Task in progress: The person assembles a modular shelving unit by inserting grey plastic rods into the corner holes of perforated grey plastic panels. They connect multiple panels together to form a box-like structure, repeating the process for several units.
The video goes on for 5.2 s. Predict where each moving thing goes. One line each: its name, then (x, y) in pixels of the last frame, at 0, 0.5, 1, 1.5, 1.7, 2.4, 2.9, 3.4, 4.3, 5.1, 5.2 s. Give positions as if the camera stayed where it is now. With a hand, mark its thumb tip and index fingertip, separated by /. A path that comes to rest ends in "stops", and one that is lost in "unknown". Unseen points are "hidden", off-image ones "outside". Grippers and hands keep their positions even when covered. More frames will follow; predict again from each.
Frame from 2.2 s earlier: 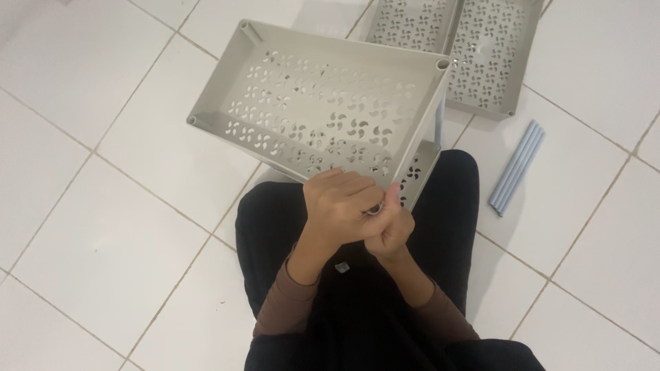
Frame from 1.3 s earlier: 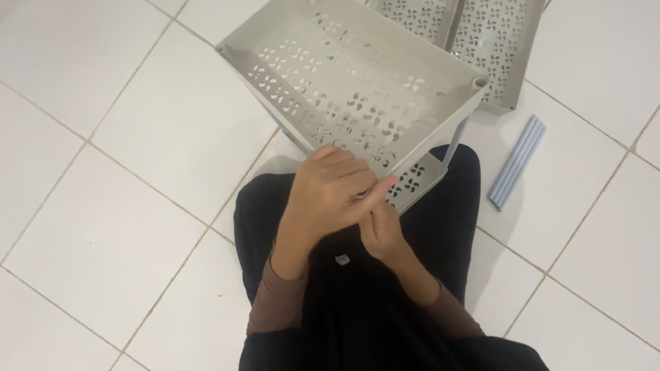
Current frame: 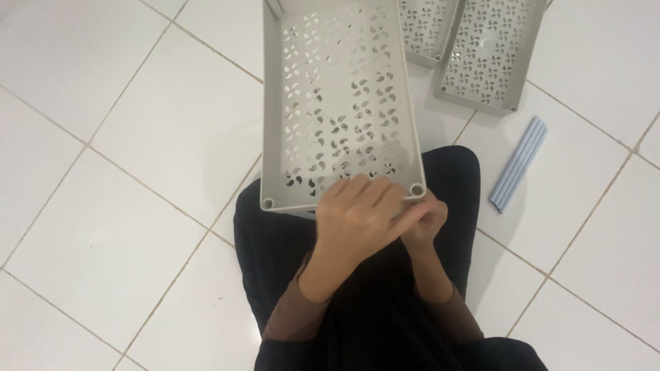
grey perforated tray: (338, 98) (335, 76) (270, 93) (303, 104) (300, 109) (315, 140) (320, 69) (280, 72) (284, 66) (272, 109) (253, 121)
grey perforated tray with wire hooks: (351, 139) (349, 152) (327, 151) (323, 158) (321, 158) (343, 158) (382, 125) (370, 143) (302, 128) (330, 138) (334, 139)
blue-grey plastic rod: hidden (433, 147) (402, 88) (437, 74) (440, 84) (449, 120) (414, 134) (393, 149) (365, 170) (387, 182) (386, 197)
blue-grey plastic rod: hidden hidden hidden hidden hidden hidden hidden (414, 43) (418, 50) (418, 97) (418, 97)
blue-grey plastic rod: hidden hidden hidden hidden hidden hidden (326, 181) (281, 155) (201, 109) hidden hidden
left hand: (429, 205)/(391, 200) (318, 178)/(300, 177) (381, 182)/(334, 191) (410, 179)/(383, 187) (401, 179)/(379, 190) (368, 242)/(343, 250) (276, 167)/(271, 150) (311, 146)/(290, 132) (342, 159)/(328, 141) (357, 199)/(343, 205) (336, 221)/(325, 226)
right hand: (404, 200)/(400, 196) (428, 157)/(464, 158) (351, 201)/(349, 194) (367, 190)/(382, 177) (383, 190)/(375, 181) (491, 165)/(501, 130) (395, 134)/(397, 125) (313, 199)/(313, 155) (376, 158)/(383, 134) (425, 185)/(377, 172) (441, 183)/(393, 157)

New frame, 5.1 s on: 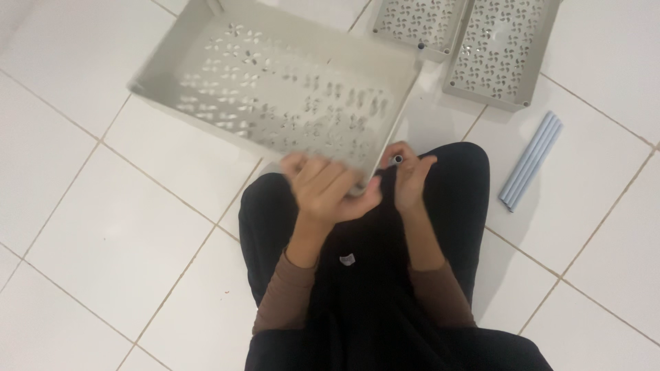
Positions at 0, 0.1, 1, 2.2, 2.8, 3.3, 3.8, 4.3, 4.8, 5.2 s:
grey perforated tray: (280, 88) (264, 99) (611, 132) (575, 72) (561, 52) (550, 45) stops
grey perforated tray with wire hooks: (337, 123) (340, 124) (340, 124) (340, 124) (340, 124) (340, 124) (350, 114) (346, 114) stops
blue-grey plastic rod: (397, 160) (398, 173) (398, 173) (398, 173) (398, 173) (422, 163) (421, 125) (415, 134) (413, 129) (423, 132)
blue-grey plastic rod: (419, 52) (419, 52) (419, 52) (419, 52) (419, 52) (419, 52) (470, 52) (464, 57) (454, 53) (456, 53)
blue-grey plastic rod: hidden hidden (292, 37) (292, 37) (292, 37) (292, 37) (316, 4) (307, 18) (291, 26) (296, 28)
blue-grey plastic rod: hidden hidden (263, 131) (263, 131) (263, 131) (263, 131) (251, 60) (243, 64) (230, 82) (237, 68)
left hand: (370, 174)/(356, 182) (351, 197)/(340, 204) (497, 169)/(498, 130) (479, 108)/(490, 83) (477, 104)/(481, 77) (422, 152)/(426, 143) (395, 176)/(389, 163) (389, 181)/(388, 173) (394, 179)/(390, 177) (395, 179)/(392, 176)
right hand: (435, 162)/(386, 154) (452, 156)/(401, 137) (593, 230)/(609, 198) (560, 158)/(583, 135) (515, 137)/(539, 118) (401, 169)/(393, 161) (398, 146)/(393, 143) (402, 148)/(391, 157) (416, 137)/(404, 163) (413, 153)/(401, 157)

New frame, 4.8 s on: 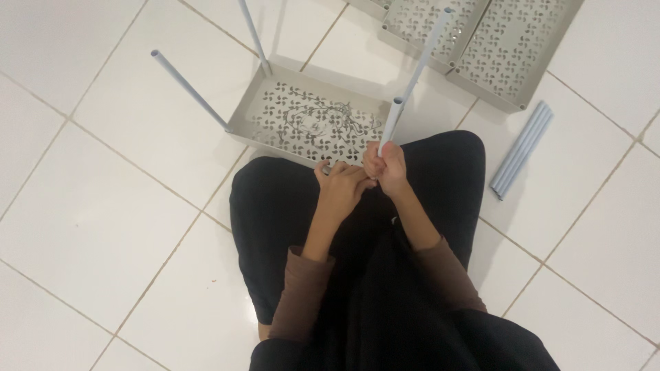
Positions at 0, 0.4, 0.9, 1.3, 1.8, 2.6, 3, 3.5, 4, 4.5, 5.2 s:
grey perforated tray with wire hooks: (311, 122) (315, 118) (307, 115) (321, 103) (321, 103) (321, 103) (318, 102) (331, 100) (336, 103) (336, 98) (344, 90)
blue-grey plastic rod: (387, 134) (398, 135) (490, 86) (552, 145) (516, 163) (534, 132) stops
blue-grey plastic rod: (425, 57) (427, 56) (402, 56) (431, 36) (431, 36) (431, 36) (418, 43) (401, 104) (407, 132) (412, 144) (572, 89)
blue-grey plastic rod: (254, 29) (260, 30) (235, 34) (254, 7) (254, 7) (254, 7) outside (360, 12) (376, 22) (377, 21) outside
blue-grey plastic rod: (191, 91) (198, 75) (181, 104) (197, 92) (197, 92) (197, 92) (190, 70) (271, 21) (294, 29) (296, 29) (320, 13)
left hand: (372, 180)/(369, 178) (373, 180)/(370, 176) (367, 179)/(360, 172) (489, 184)/(494, 150) (489, 164)/(500, 147) (429, 120)/(422, 92) (375, 129)/(377, 108) (369, 165)/(371, 157) (384, 174)/(374, 174) (381, 176)/(374, 172) (405, 177)/(390, 148)
right hand: (392, 139)/(381, 164) (390, 154)/(378, 157) (480, 109)/(460, 104) (526, 164)/(529, 155) (502, 172)/(511, 170) (489, 137)/(494, 131) (402, 121)/(415, 101) (376, 138)/(376, 138) (386, 152)/(393, 170) (391, 152)/(394, 171) (564, 123)/(544, 120)

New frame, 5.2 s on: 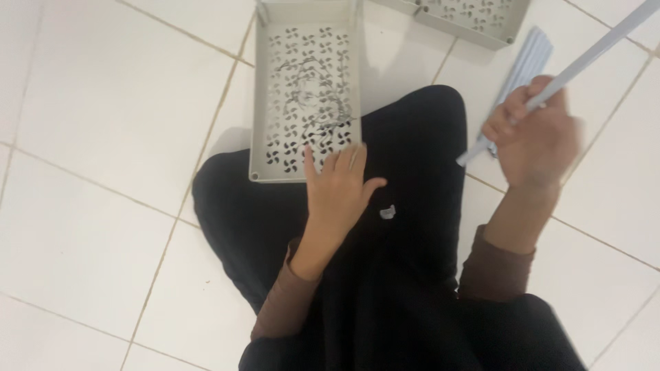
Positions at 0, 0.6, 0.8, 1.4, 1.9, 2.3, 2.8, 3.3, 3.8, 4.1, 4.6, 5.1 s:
grey perforated tray with wire hooks: (307, 91) (311, 96) (311, 96) (311, 96) (308, 110) (283, 128) (286, 118) (281, 107) (284, 106) (291, 104) (293, 96) (293, 96)
blue-grey plastic rod: (562, 80) (535, 123) (522, 120) (534, 112) (534, 112) (534, 112) (534, 112) (534, 112) (534, 112) hidden hidden hidden
blue-grey plastic rod: outside outside outside outside (398, 7) (382, 89) (395, 104) (374, 119) (385, 128) (539, 108) (568, 133) (522, 119)
blue-grey plastic rod: (261, 8) outside outside outside outside (366, 29) (380, 32) (379, 31) (382, 32) (382, 30) (402, 17) (402, 17)
left hand: (383, 181)/(365, 150) (492, 134)/(504, 113) (484, 133)/(498, 111) (416, 88)/(401, 47) (331, 136)/(336, 115) (335, 165)/(327, 156) (371, 172)/(361, 168) (363, 170)/(357, 162) (366, 171)/(355, 167) (363, 182)/(352, 163) (494, 176)/(498, 145) (480, 135)/(490, 120)
right hand: (556, 114)/(533, 110) (519, 141)/(531, 134) (507, 138)/(517, 132) (504, 116)/(508, 110) (394, 104)/(411, 78) (360, 129)/(363, 130) (365, 127)/(381, 156) (356, 145)/(359, 142) (359, 135)/(366, 161) (490, 115)/(477, 145) (527, 150)/(541, 144) (503, 141)/(513, 136)

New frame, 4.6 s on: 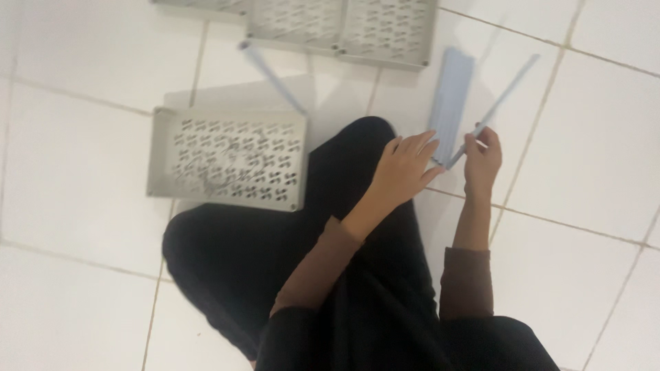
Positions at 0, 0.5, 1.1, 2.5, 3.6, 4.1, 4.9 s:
grey perforated tray with wire hooks: (229, 158) (229, 158) (241, 145) (236, 151) (252, 143) (252, 143) (246, 145)
blue-grey plastic rod: (493, 111) (454, 107) (459, 93) (459, 93) hidden hidden hidden
blue-grey plastic rod: (273, 77) (273, 77) (287, 71) (309, 159) (448, 85) (434, 81) (401, 109)
left hand: (440, 171)/(434, 141) (423, 131)/(428, 115) (315, 132)/(297, 116) (326, 191)/(320, 187) (411, 154)/(402, 133) (426, 103)/(419, 88) (237, 180)/(203, 178)
right hand: (467, 134)/(479, 124) (446, 129)/(454, 122) (373, 120)/(374, 107) (318, 173)/(323, 169) (431, 114)/(438, 99) (426, 111)/(428, 99) (302, 146)/(308, 115)

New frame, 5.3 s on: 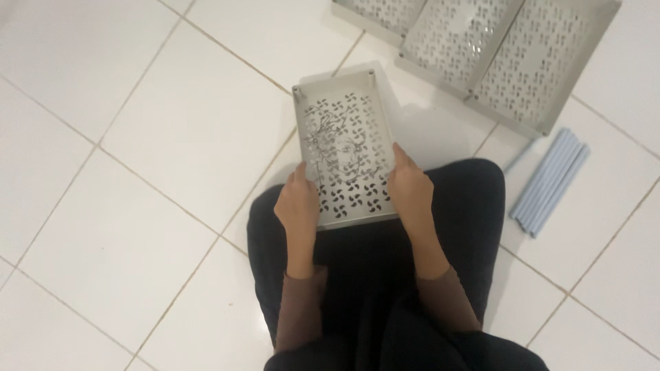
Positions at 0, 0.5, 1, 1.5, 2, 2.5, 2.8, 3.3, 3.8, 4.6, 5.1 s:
grey perforated tray: (543, 57) (543, 57) (543, 57) (543, 57) (543, 57) (569, 105) (585, 118) (447, 92) (363, 93) (388, 91) (388, 91)
grey perforated tray with wire hooks: (345, 147) (252, 82) (240, 79) (271, 69) stops
blue-grey plastic rod: (519, 157) (519, 157) (519, 157) (519, 157) (519, 157) (519, 157) (519, 157) (519, 157) (519, 157) (519, 157) (541, 179)
left hand: (307, 180)/(302, 163) (233, 148)/(217, 124) (241, 154)/(230, 130) (342, 139)/(331, 109) (477, 171)/(489, 157) (489, 167)/(489, 167) (499, 174)/(506, 170) (402, 173)/(410, 163) (363, 166)/(365, 169) (499, 203)/(512, 183) (533, 189)/(552, 167)
right hand: (396, 168)/(398, 142) (313, 107)/(311, 87) (308, 104)/(304, 84) (401, 129)/(400, 115) (495, 181)/(515, 165) (510, 183)/(506, 172) (525, 193)/(519, 179) (428, 179)/(423, 169) (388, 163)/(383, 164) (532, 197)/(539, 188) (512, 192)/(518, 192)

